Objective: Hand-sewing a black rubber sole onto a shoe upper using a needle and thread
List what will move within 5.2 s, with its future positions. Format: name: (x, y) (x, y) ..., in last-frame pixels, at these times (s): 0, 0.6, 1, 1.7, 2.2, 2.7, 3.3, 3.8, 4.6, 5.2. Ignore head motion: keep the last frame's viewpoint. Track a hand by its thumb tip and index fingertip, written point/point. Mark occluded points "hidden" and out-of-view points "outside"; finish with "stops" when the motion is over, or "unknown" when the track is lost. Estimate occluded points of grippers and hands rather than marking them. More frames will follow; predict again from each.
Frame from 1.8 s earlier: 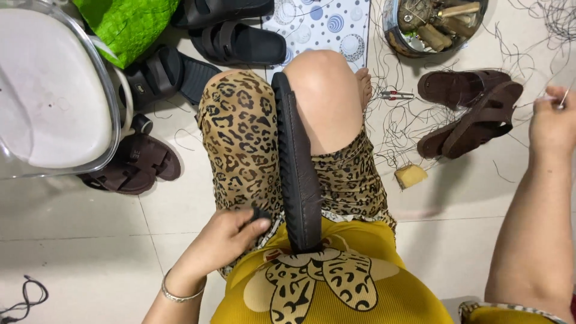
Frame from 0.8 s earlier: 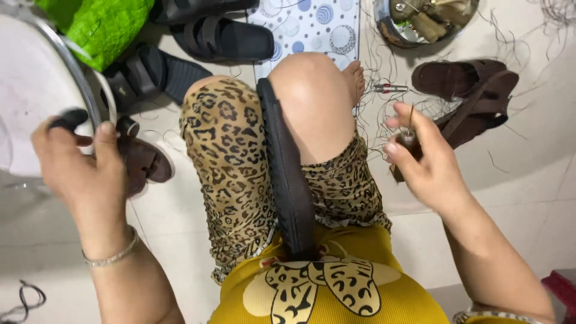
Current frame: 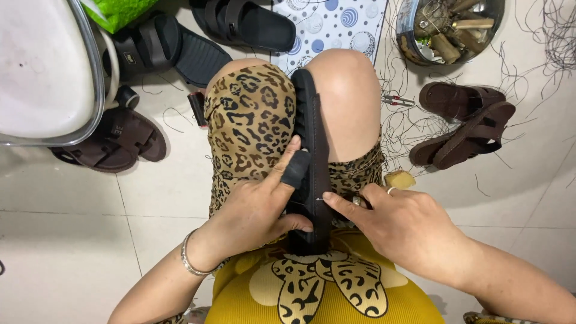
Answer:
brown sandal with black ribbed sole: (311, 162) (312, 162) (308, 166) (308, 166) (308, 166) (321, 149) (323, 149) (313, 171) (317, 154) (315, 152)
wooden-handled sewing awl: (356, 201) (348, 201) (443, 205) (407, 199) (368, 190) (379, 152) (375, 168) (388, 198) (362, 196) (337, 191)
dark sewing thread: hidden hidden hidden hidden (290, 194) (315, 171) (296, 217) (298, 203) (299, 196) hidden
left hand: (306, 226)/(302, 151) (280, 214)/(293, 207) (277, 196)/(271, 191) (272, 192)/(270, 199) (263, 203)/(231, 156) (301, 207)/(294, 197) (262, 221)/(261, 206) (280, 201)/(272, 197) (310, 214)/(297, 155) (305, 209)/(286, 179)
right hand: (363, 216)/(332, 194) (340, 206)/(337, 180) (425, 214)/(408, 181) (399, 185)/(394, 177) (343, 192)/(351, 151) (358, 146)/(371, 97) (348, 161)/(373, 108) (380, 201)/(372, 161) (370, 212)/(337, 187) (335, 198)/(334, 179)

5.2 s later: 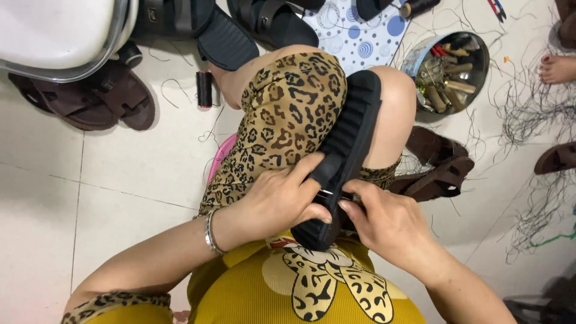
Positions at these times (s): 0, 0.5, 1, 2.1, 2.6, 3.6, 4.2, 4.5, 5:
wooden-handled sewing awl: (353, 197) (369, 210) (387, 209) (351, 200) (361, 208) (380, 213) (417, 225) (388, 242) (390, 225)
dark sewing thread: hidden hidden (355, 200) hidden hidden (335, 203) (311, 187) (342, 207) (218, 137)
left hand: (324, 208)/(311, 177) (320, 204)/(316, 205) (305, 197)/(295, 195) (318, 204)/(303, 189) (308, 259)/(303, 251) (306, 210)/(306, 208) (281, 197)/(282, 174) (277, 195)/(264, 191) (187, 123)/(180, 127)
right hand: (348, 204)/(354, 186) (373, 216)/(374, 185) (387, 216)/(371, 194) (349, 204)/(354, 189) (361, 211)/(356, 189) (386, 223)/(377, 190) (386, 239)/(386, 232) (368, 239)/(372, 250) (474, 169)/(475, 168)

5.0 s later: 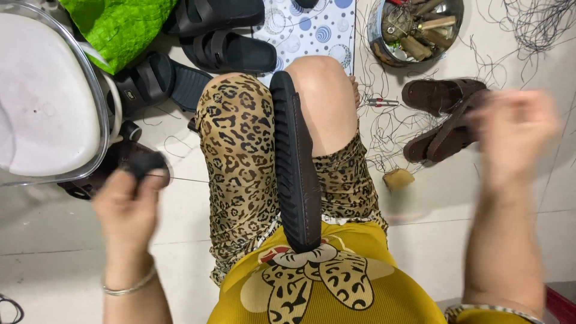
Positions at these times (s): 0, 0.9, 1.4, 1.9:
wooden-handled sewing awl: (375, 207) (374, 175) (348, 190) (341, 186)
dark sewing thread: (189, 180) (250, 187) (285, 192) hidden
left hand: (167, 177)/(160, 183) (102, 72)/(125, 96) (296, 215)/(280, 142) (299, 212)/(284, 141)
right hand: (487, 105)/(488, 103) (355, 161)/(363, 176) (343, 203)/(319, 188) (341, 199)/(316, 179)

